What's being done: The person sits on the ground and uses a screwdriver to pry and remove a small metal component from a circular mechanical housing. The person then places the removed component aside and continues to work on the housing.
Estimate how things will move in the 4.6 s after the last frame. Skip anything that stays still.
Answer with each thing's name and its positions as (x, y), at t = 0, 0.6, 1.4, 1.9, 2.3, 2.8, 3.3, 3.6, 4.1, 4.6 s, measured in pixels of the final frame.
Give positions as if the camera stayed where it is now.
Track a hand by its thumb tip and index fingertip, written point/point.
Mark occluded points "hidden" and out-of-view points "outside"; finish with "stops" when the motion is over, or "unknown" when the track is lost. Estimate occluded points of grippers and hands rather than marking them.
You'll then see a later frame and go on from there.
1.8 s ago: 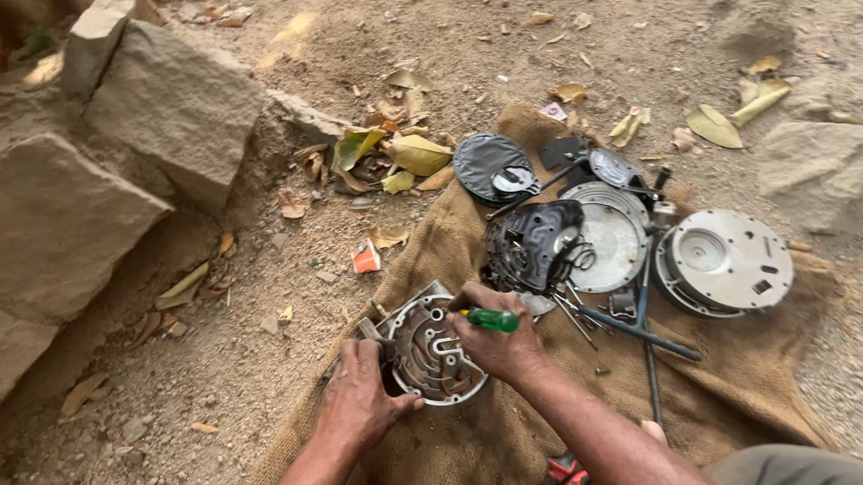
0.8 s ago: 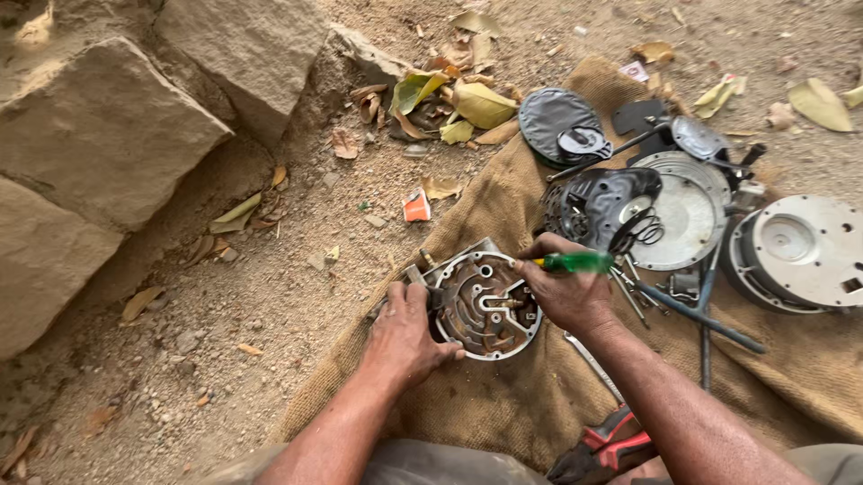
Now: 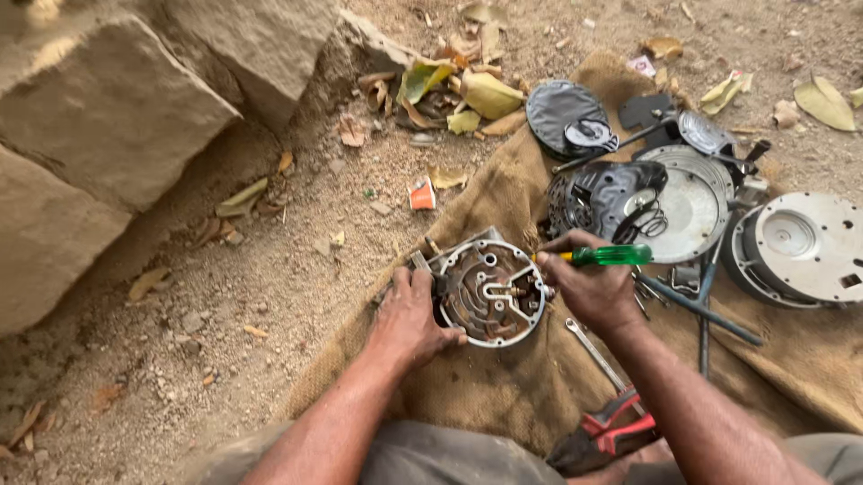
green-handled screwdriver: (576, 256) (585, 253) (546, 278) (568, 254) (541, 251) (531, 262) (564, 250) (540, 256) (546, 252) (577, 245)
right hand: (542, 260)/(542, 264) (548, 255)/(552, 262) (526, 270)/(528, 276) (541, 255)/(545, 259) (526, 252)/(538, 265) (532, 260)/(536, 266) (535, 254)/(536, 258) (527, 258)/(535, 266) (531, 254)/(536, 261) (538, 249)/(543, 255)

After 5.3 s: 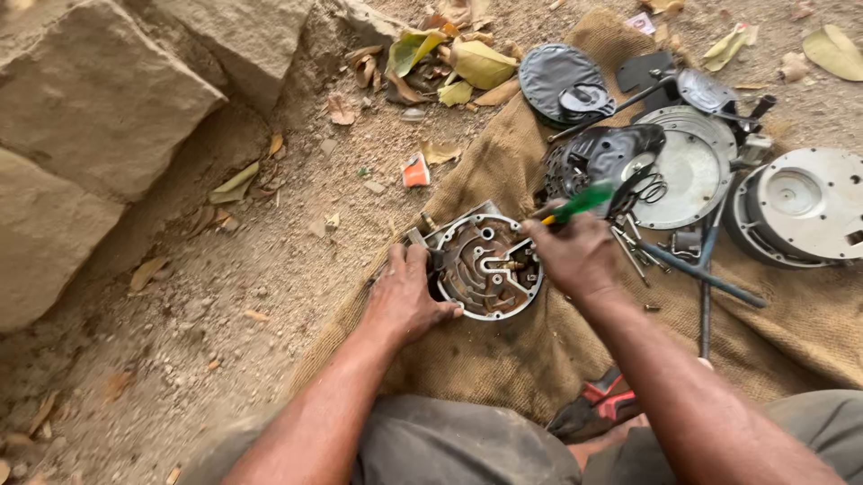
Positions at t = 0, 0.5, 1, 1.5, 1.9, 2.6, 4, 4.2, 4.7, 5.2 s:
green-handled screwdriver: (557, 217) (561, 220) (563, 222) (566, 225) (572, 219) (568, 221) (564, 230) (568, 226) (551, 238) (570, 227)
right hand: (532, 225)/(534, 230) (532, 228)/(533, 234) (529, 226)/(532, 228) (528, 226)/(527, 225) (534, 222)/(535, 223) (526, 225)/(527, 223) (524, 229)/(523, 225) (523, 229)/(523, 227) (515, 240)/(509, 232) (527, 235)/(527, 230)

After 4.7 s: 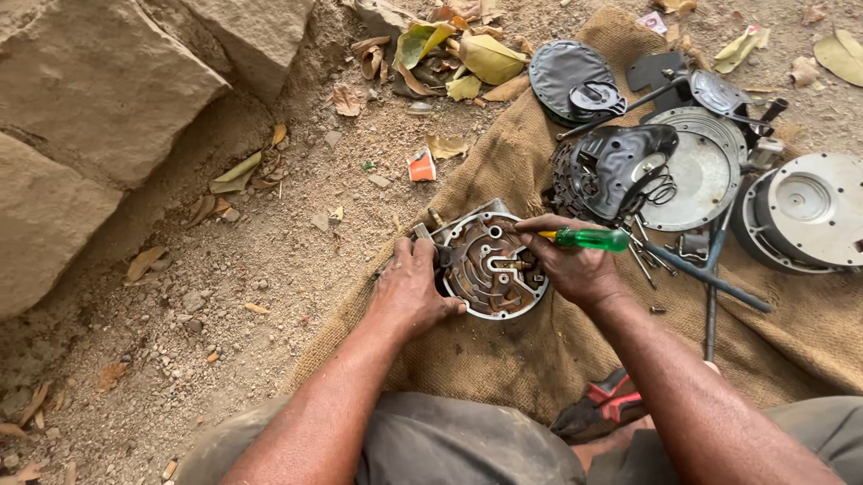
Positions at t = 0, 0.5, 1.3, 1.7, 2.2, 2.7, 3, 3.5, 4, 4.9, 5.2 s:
green-handled screwdriver: (560, 236) (579, 225) (563, 224) (566, 226) (564, 224) (560, 231) (546, 236) (527, 255) (532, 249) (520, 251) (540, 231)
right hand: (523, 236)/(517, 228) (535, 231)/(534, 227) (525, 224)/(526, 220) (528, 224)/(528, 224) (525, 224)/(522, 224) (522, 233)/(521, 231) (513, 238)/(508, 233) (510, 247)/(505, 244) (509, 244)/(507, 248) (506, 243)/(505, 247) (518, 231)/(528, 239)

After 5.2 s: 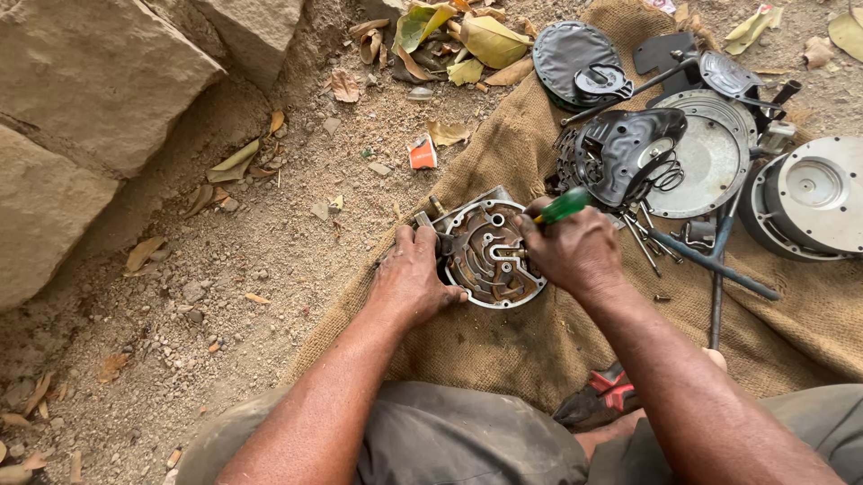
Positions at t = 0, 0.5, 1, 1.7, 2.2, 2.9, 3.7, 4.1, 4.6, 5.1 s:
green-handled screwdriver: (543, 217) (557, 219) (562, 215) (563, 221) (564, 212) (641, 178) (562, 214) (579, 206) (813, 163) outside
round metal housing with rusty channels: (495, 253) (496, 253) (496, 255) (496, 255) (496, 253) (497, 256) (499, 254) (522, 256) (540, 287) (612, 284)
dark dirty rag: hidden hidden hidden hidden hidden hidden (369, 229) (451, 203) (465, 233) (603, 253)
left hand: (466, 300)/(428, 238) (467, 300)/(427, 236) (467, 301)/(429, 238) (465, 300)/(427, 238) (467, 299)/(428, 238) (431, 263)/(418, 244) (436, 235)/(404, 212) (471, 248)/(468, 210) (511, 248)/(468, 222) (622, 267)/(584, 230)
right hand: (521, 217)/(531, 225) (528, 221)/(526, 222) (526, 214)/(524, 214) (521, 226)/(520, 218) (525, 217)/(520, 215) (579, 197)/(572, 189) (556, 244)/(545, 241) (547, 239)/(527, 225) (725, 203)/(705, 192) (813, 199)/(805, 179)

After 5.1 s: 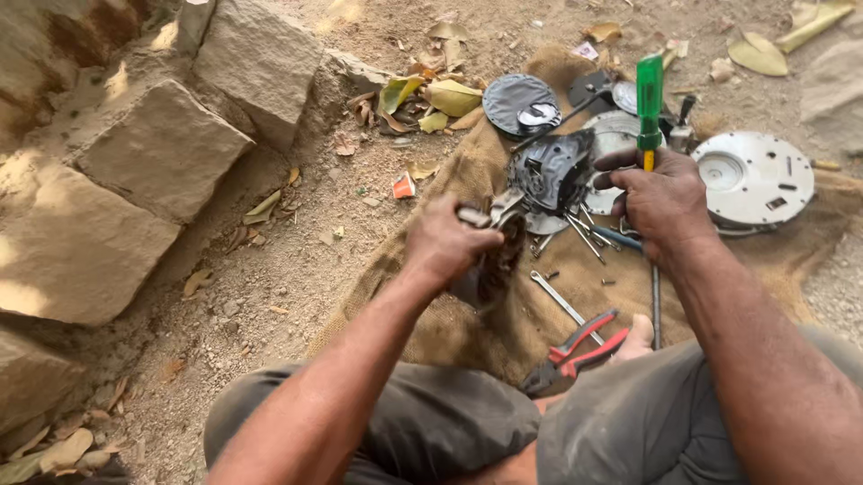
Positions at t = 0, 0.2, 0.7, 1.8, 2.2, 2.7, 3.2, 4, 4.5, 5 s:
green-handled screwdriver: (649, 148) (666, 135) (668, 127) (621, 143) (604, 140) (585, 152) (570, 158) (535, 209) (502, 229) (510, 247)
round metal housing with rusty channels: (494, 253) (496, 199) (469, 271) (456, 268) (447, 254) stops
dark dirty rag: (451, 219) (485, 212) (441, 252) (432, 318) (430, 309) stops
left hand: (494, 238)/(471, 219) (487, 216)/(481, 199) (435, 305)/(445, 265) (400, 270)/(406, 276) (390, 242)/(368, 234) (477, 361)/(484, 337) (492, 362)/(491, 332) (537, 368)/(528, 319) (447, 312)/(405, 244) (446, 302)/(402, 238)
right hand: (614, 173)/(604, 160) (628, 166)/(619, 154) (621, 160)/(614, 145) (588, 163)/(584, 157) (577, 143)/(582, 147) (575, 136)/(562, 158) (557, 152)/(549, 169) (516, 218)/(518, 215) (491, 230)/(494, 226) (492, 247)/(494, 243)

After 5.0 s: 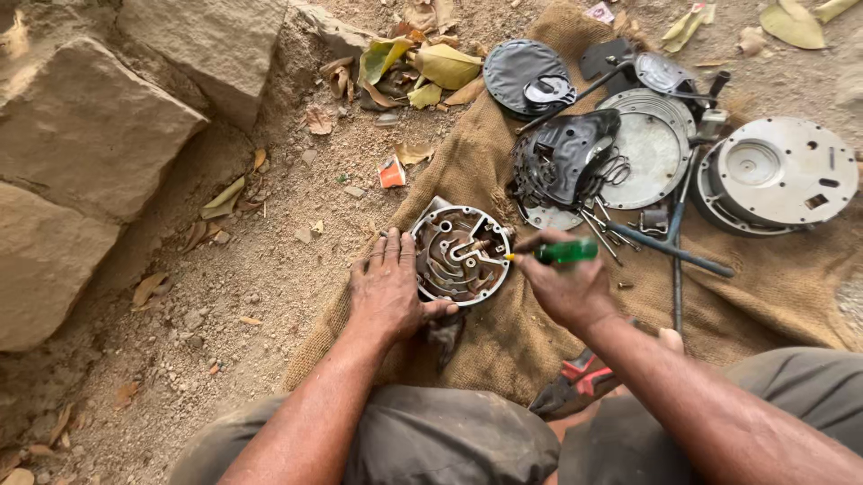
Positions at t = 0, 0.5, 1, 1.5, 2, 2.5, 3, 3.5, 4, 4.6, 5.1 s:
green-handled screwdriver: (535, 255) (537, 236) (547, 236) (545, 237) (527, 231) (529, 218) (519, 226) (516, 233) (523, 252) (521, 238) (532, 229)
left hand: (455, 312)/(402, 233) (457, 315)/(402, 230) (457, 313)/(401, 231) (455, 301)/(399, 228) (448, 301)/(396, 226) stops
right hand: (514, 254)/(516, 249) (514, 241)/(514, 240) (524, 237)/(522, 235) (522, 239)/(520, 235) (509, 234)/(509, 231) (502, 220)/(499, 213) (494, 228)/(492, 218) (491, 235)/(492, 225) (501, 246)/(503, 243) (497, 235)/(498, 229) (507, 228)/(506, 223)

